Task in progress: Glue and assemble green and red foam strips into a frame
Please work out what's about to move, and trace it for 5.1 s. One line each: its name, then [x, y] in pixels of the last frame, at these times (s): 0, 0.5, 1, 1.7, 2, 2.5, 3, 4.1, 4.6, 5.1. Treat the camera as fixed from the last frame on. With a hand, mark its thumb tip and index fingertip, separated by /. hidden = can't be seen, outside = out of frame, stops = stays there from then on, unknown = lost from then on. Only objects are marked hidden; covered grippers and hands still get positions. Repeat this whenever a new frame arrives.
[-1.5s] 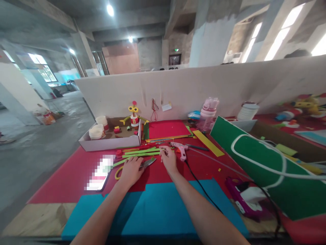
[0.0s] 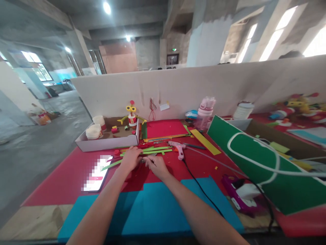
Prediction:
scissors with yellow and red handles: [141, 159] [125, 166] stops
long green foam strip: [152, 149] [151, 148] [157, 163] [162, 167] [178, 144] [183, 140] [155, 168] [148, 152] stops
loose green foam strips: [119, 162] [119, 162] [119, 162] [119, 162] [145, 149] [125, 160] [134, 155] [122, 162] stops
red foam strips: hidden hidden hidden hidden hidden hidden hidden [154, 151] [154, 162] [154, 167]
left hand: [141, 157]/[142, 155] [137, 147]/[139, 151] [157, 161]/[157, 172] [150, 148]/[149, 151] [139, 145]/[139, 147] [144, 152]/[144, 155] [132, 150]/[130, 152] [152, 155]/[151, 158] [136, 145]/[138, 146] [150, 147]/[150, 153]
right hand: [145, 157]/[146, 166] [151, 151]/[149, 156] [162, 143]/[159, 145] [159, 145]/[157, 151] [176, 150]/[179, 145] [183, 148]/[184, 143] [159, 143]/[153, 151] [155, 146]/[154, 150] [153, 148]/[153, 153] [148, 152]/[148, 156]

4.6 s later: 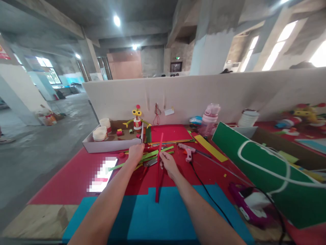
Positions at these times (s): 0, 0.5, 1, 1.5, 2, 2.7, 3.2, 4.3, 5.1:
red foam strips: [159, 165] [159, 171] [157, 162] [156, 164] [156, 171] [159, 155] [158, 156] [161, 160] [162, 162]
left hand: [141, 148]/[143, 149] [156, 150]/[156, 156] [153, 149]/[151, 154] [150, 148]/[149, 155] [152, 149]/[150, 156] [160, 158]/[158, 161] [158, 157]/[157, 160] [159, 159]/[158, 161] [159, 161]/[159, 161]
right hand: [159, 152]/[159, 157] [154, 156]/[154, 160] [151, 159]/[152, 160] [152, 157]/[151, 161] [151, 159]/[153, 161] [162, 150]/[165, 152] [160, 151]/[160, 152] stops

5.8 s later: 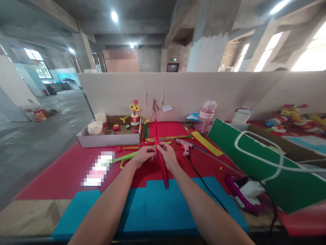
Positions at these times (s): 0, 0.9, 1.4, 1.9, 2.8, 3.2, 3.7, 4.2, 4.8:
red foam strips: [159, 154] [156, 152] [156, 150] [159, 156] [161, 162] [151, 148] [149, 145] [144, 142] [151, 140]
left hand: [158, 154]/[157, 154] [155, 150]/[153, 153] [153, 147]/[150, 151] [154, 149]/[152, 148] [155, 148]/[152, 151] [142, 139]/[142, 141] [136, 137]/[134, 140] [125, 136]/[123, 140] [132, 139]/[130, 138]
right hand: [157, 145]/[158, 145] [155, 146]/[154, 148] [157, 144]/[158, 147] [154, 150]/[154, 150] [155, 147]/[157, 148] [153, 152]/[153, 154] [158, 153]/[161, 156] [165, 147]/[167, 152] [178, 137]/[180, 139]

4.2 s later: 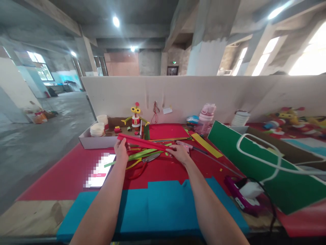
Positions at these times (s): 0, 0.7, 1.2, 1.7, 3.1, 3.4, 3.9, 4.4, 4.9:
red foam strips: [145, 144] [152, 142] [160, 141] [163, 139] [152, 167] [155, 172] [162, 169] [165, 168] [165, 168]
left hand: [127, 138]/[125, 141] [134, 141]/[131, 140] [139, 142]/[139, 144] [141, 148]/[138, 149] [137, 170]/[144, 165] [141, 175]/[146, 172] [136, 188]/[145, 179] [137, 161]/[143, 160] [150, 148]/[152, 145]
right hand: [166, 149]/[168, 153] [178, 139]/[180, 141] [189, 137]/[190, 140] [161, 147]/[163, 145] [166, 172]/[163, 171] [172, 172]/[165, 173] [153, 194]/[148, 176] [147, 191]/[145, 172] [146, 188]/[145, 171]

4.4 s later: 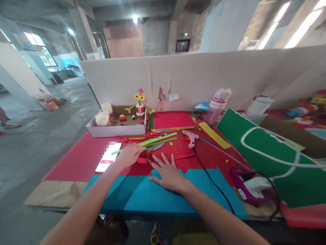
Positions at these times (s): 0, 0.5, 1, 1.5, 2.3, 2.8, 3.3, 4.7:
loose green foam strips: [146, 144] [146, 144] [142, 141] [145, 140] [138, 141] stops
utility knife: hidden [160, 133] [154, 141] [146, 139] [132, 154] [131, 154] [131, 158] [133, 159]
left hand: [141, 150]/[148, 149] [155, 137]/[156, 134] [148, 149]/[150, 145] [142, 146]/[145, 141] [129, 158]/[129, 150] [127, 158]/[130, 149] [128, 160]/[131, 153] [129, 161]/[134, 155]

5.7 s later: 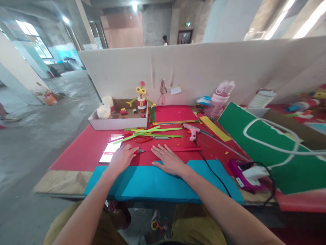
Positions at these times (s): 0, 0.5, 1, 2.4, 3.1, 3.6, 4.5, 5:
utility knife: [138, 151] [139, 152] [140, 151] [143, 151] stops

